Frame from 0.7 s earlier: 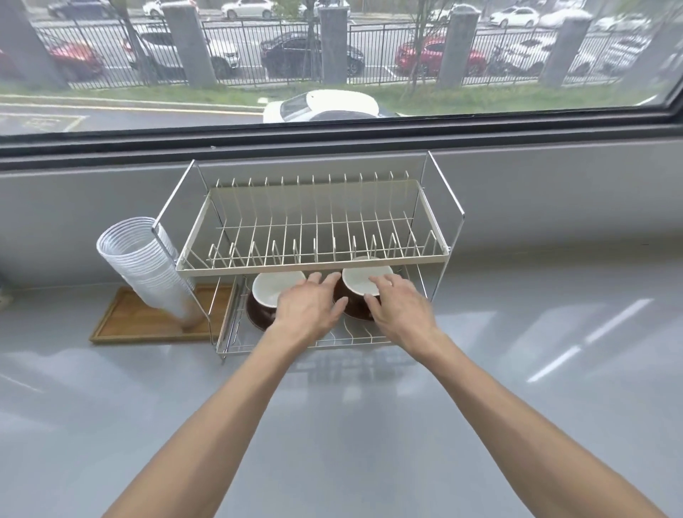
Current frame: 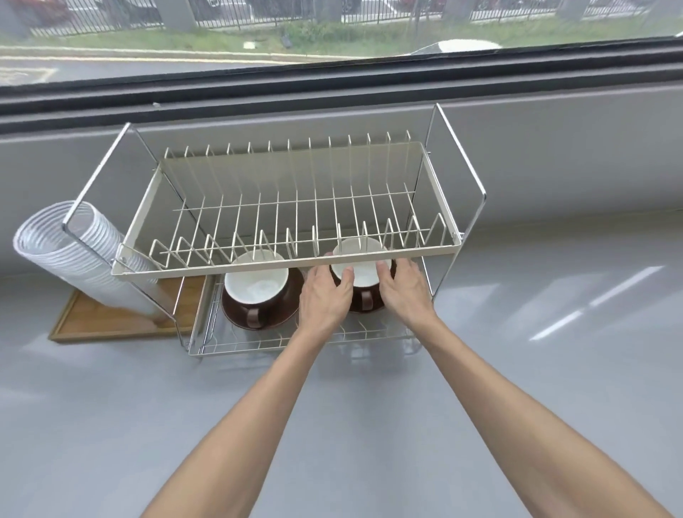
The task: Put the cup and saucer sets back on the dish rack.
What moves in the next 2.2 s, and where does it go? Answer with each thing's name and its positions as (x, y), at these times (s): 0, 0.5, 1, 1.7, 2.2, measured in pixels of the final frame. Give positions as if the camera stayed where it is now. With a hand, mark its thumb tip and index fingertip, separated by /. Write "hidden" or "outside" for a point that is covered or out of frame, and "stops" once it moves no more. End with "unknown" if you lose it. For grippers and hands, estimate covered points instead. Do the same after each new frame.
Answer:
left hand: (347, 266)/(334, 264) (341, 276)/(329, 263) (346, 290)/(335, 280) (256, 306)/(256, 281) (221, 283)/(215, 276)
right hand: (382, 261)/(386, 265) (391, 268)/(387, 269) (384, 273)/(392, 259) (296, 296)/(304, 273) (278, 279)/(296, 265)

